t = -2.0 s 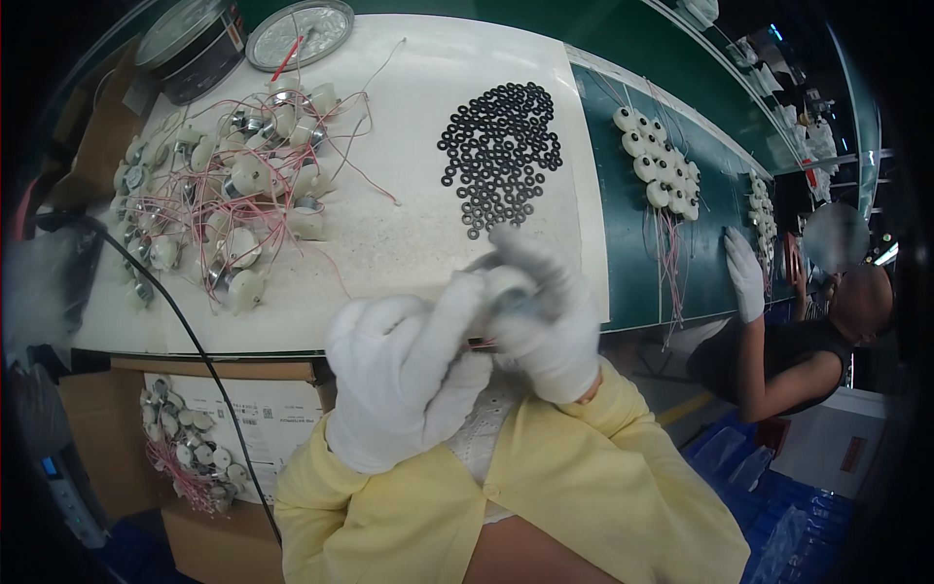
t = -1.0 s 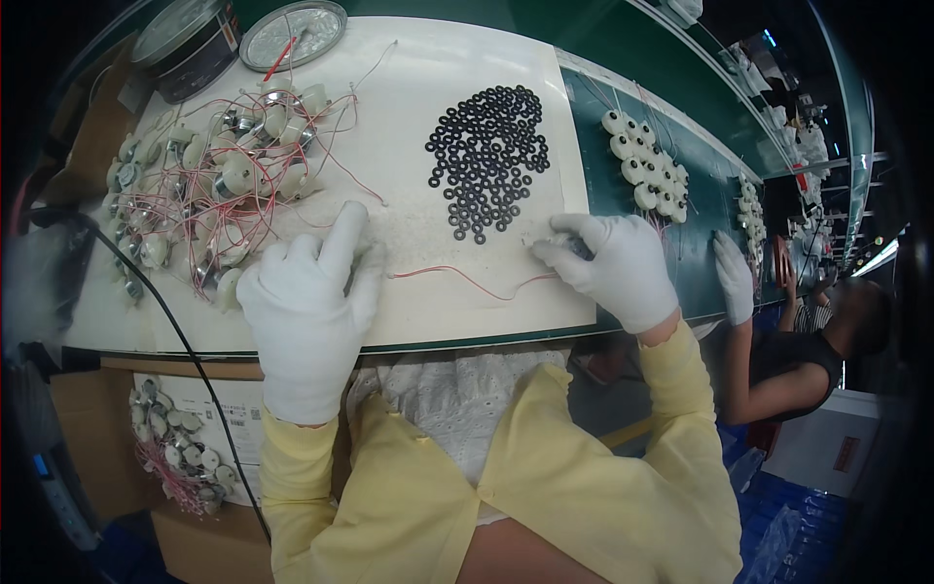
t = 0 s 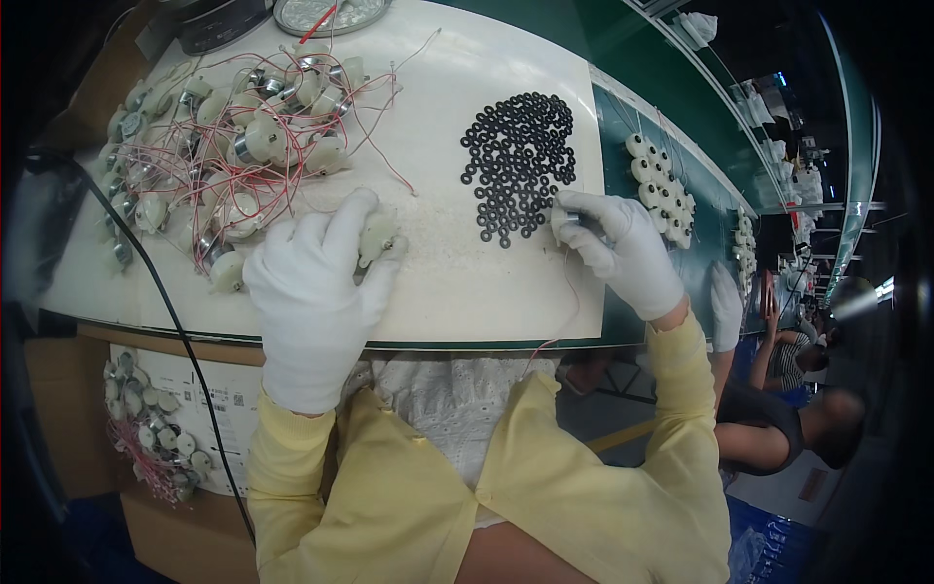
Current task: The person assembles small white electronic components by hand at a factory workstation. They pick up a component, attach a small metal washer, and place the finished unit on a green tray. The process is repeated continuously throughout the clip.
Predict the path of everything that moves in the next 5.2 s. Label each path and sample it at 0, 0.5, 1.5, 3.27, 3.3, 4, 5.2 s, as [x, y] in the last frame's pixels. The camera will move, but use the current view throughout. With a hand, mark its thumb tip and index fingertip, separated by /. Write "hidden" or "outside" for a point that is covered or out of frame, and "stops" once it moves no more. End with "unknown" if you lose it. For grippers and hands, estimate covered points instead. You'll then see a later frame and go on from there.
white geared motor with red wires: [565, 222] [558, 230] [618, 230] [646, 218] stops
white geared motor with red wires: [378, 237] [378, 235] [378, 235] [357, 238] [359, 237] [373, 243] [701, 280]
left hand: [384, 246]/[367, 201] [383, 246]/[366, 200] [380, 240]/[362, 195] [355, 246]/[340, 197] [357, 244]/[342, 196] [379, 253]/[360, 199] [197, 234]/[153, 197]
right hand: [569, 231]/[558, 201] [562, 246]/[565, 219] [611, 252]/[596, 228] [694, 206]/[688, 193] [692, 205]/[686, 191] [666, 160]/[658, 128] [733, 266]/[645, 212]

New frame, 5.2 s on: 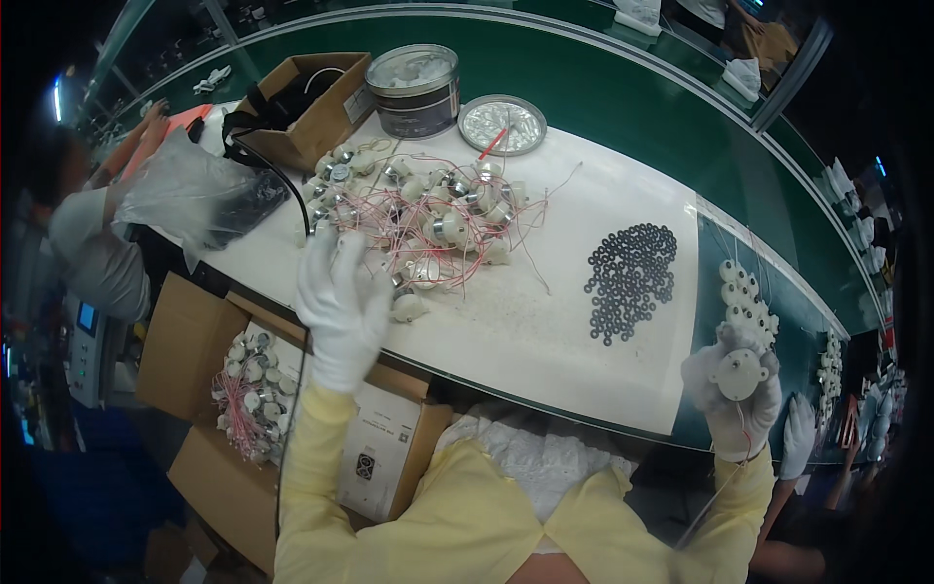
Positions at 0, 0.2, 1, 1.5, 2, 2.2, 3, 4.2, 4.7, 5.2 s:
white geared motor with red wires: [738, 374] [743, 377] [741, 380] [730, 380] [734, 400] [738, 397] [727, 403] [643, 335] [646, 360] [677, 360]
tangled pile of wired motors: [416, 222] [417, 225] [413, 225] [425, 226] [441, 232] [439, 230] [443, 234] [432, 233] stops
left hand: [381, 274]/[358, 235] [345, 214]/[323, 183] [320, 186]/[306, 165] [359, 172]/[352, 143] [432, 161]/[435, 150] [393, 154]/[389, 129] [406, 171]/[406, 150] [533, 347]/[542, 319] [538, 369]/[554, 336] [545, 382]/[556, 339]
right hand: [773, 365]/[710, 324] [775, 367]/[719, 333] [769, 366]/[726, 344] [758, 376]/[715, 345] [763, 382]/[715, 364] [764, 380]/[720, 361] [747, 373]/[700, 374] [641, 339]/[642, 322] [646, 372]/[653, 355] [681, 365]/[685, 349]

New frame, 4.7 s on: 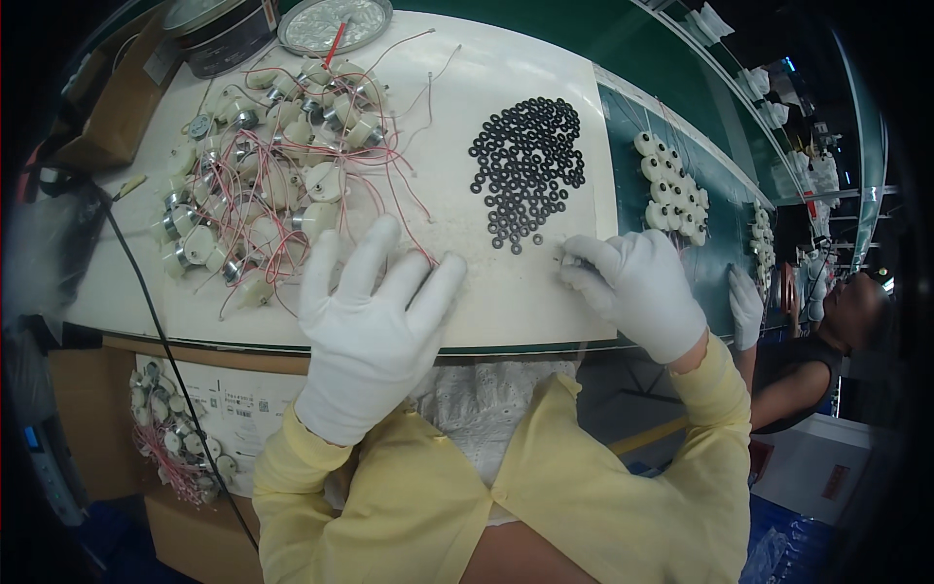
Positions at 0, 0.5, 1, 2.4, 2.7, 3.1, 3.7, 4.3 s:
white geared motor with red wires: [572, 263] [605, 254] [611, 262] [670, 244] stops
white geared motor with red wires: hidden [460, 299] [446, 296] [484, 310] [484, 323] [704, 332] [592, 287] [611, 270]
left hand: [439, 302]/[449, 260] [453, 314]/[452, 261] [447, 309]/[441, 261] [494, 327]/[465, 285] [497, 332]/[482, 302] [447, 162]/[445, 91] [420, 116]/[380, 110] [415, 175]/[402, 158]
right hand: [571, 272]/[576, 251] [608, 255]/[609, 237] [587, 275]/[612, 246] [505, 360]/[531, 290] [476, 368]/[490, 277] [744, 363]/[716, 257] [606, 273]/[616, 253] [606, 274]/[616, 256]

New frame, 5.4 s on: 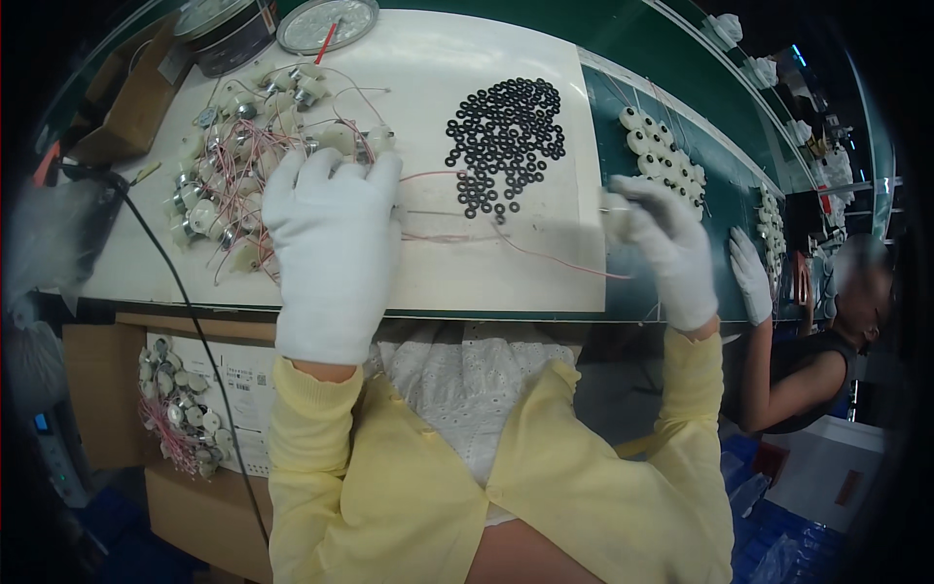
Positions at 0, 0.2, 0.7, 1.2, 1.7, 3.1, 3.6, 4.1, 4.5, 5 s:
white geared motor with red wires: [619, 219] [736, 310] [587, 249] [544, 220] [521, 227] [605, 250] [688, 228] [680, 224] [677, 215] [677, 215]
white geared motor with red wires: [395, 215] [383, 220] [368, 265] [375, 266] [378, 267] [363, 265] [352, 265] [350, 267] [349, 266] [358, 278]
left hand: [385, 208]/[389, 168] [380, 226]/[376, 166] [368, 283]/[357, 225] [371, 279]/[358, 222] [375, 282]/[360, 225] [369, 275]/[349, 226] [362, 274]/[341, 224] [355, 278]/[339, 225] [348, 278]/[335, 226] [374, 283]/[340, 240]
right hand: [633, 218]/[620, 187] [741, 293]/[708, 249] [593, 262]/[588, 227] [554, 236]/[545, 207] [531, 250]/[530, 219] [581, 263]/[600, 236] [679, 246]/[688, 213] [677, 245]/[684, 237] [689, 240]/[695, 235] [660, 243]/[666, 234]

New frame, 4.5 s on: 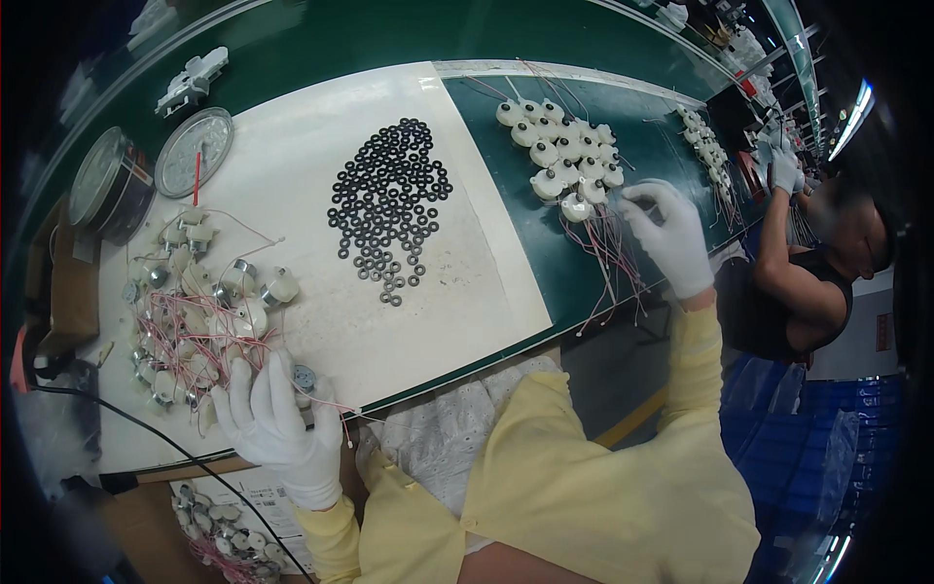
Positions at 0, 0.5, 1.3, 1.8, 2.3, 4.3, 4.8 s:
white geared motor with red wires: [302, 380] [315, 389] [415, 368] [493, 294] [514, 279] [483, 280] [497, 263]
white geared motor with red wires: [280, 289] [280, 289] [280, 289] [287, 285] [351, 340] [359, 359] [348, 357]
left hand: [308, 387]/[273, 351] [329, 385]/[279, 368] [236, 413]/[188, 371] [288, 280]/[262, 251] [357, 348]/[331, 307] [367, 350]/[338, 307] [353, 351]/[328, 308]
right hand: [618, 208]/[622, 199] [586, 229]/[589, 218] [386, 362]/[344, 348] [532, 315]/[484, 303] [507, 296]/[505, 251] [479, 277]/[479, 263] [486, 285]/[494, 236]

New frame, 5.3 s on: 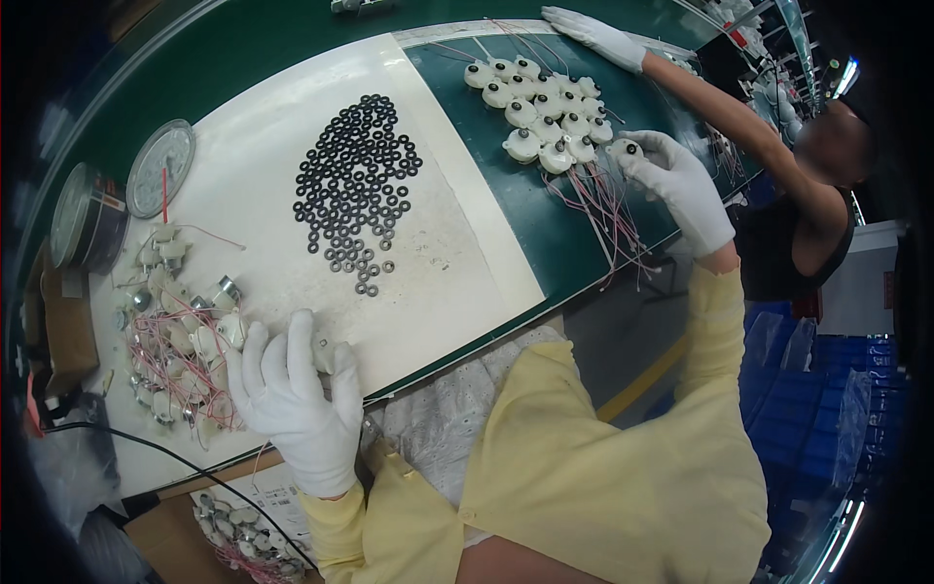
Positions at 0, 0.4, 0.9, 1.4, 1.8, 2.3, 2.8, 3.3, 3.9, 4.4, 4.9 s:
white geared motor with red wires: [625, 155] [603, 150] stops
white geared motor with red wires: [325, 356] [320, 354] [330, 377] [485, 348] [561, 215] [500, 235] [439, 251] [411, 255] [444, 267] [441, 269] [509, 232]
white geared motor with red wires: [223, 295] [223, 295] [223, 295] [223, 295] [257, 284] [310, 339] [310, 334] [312, 343] [315, 344] [307, 342] [299, 349]
left hand: [328, 350]/[302, 310] [331, 351]/[297, 314] [336, 365]/[305, 333] [374, 325]/[344, 281] [258, 283]/[235, 276] [305, 344]/[284, 315] [305, 328]/[288, 319] [315, 328]/[293, 321] [311, 329]/[294, 320] [307, 327]/[289, 317] [299, 334]/[287, 320]
right hand: [617, 156]/[616, 143] [611, 147]/[603, 137] [634, 140]/[651, 116] [459, 239]/[374, 289] [586, 157]/[504, 171] [459, 254]/[485, 230] [438, 267]/[424, 236] [436, 254]/[398, 246] [480, 260]/[446, 262] [457, 271]/[451, 257] [514, 230]/[528, 185]

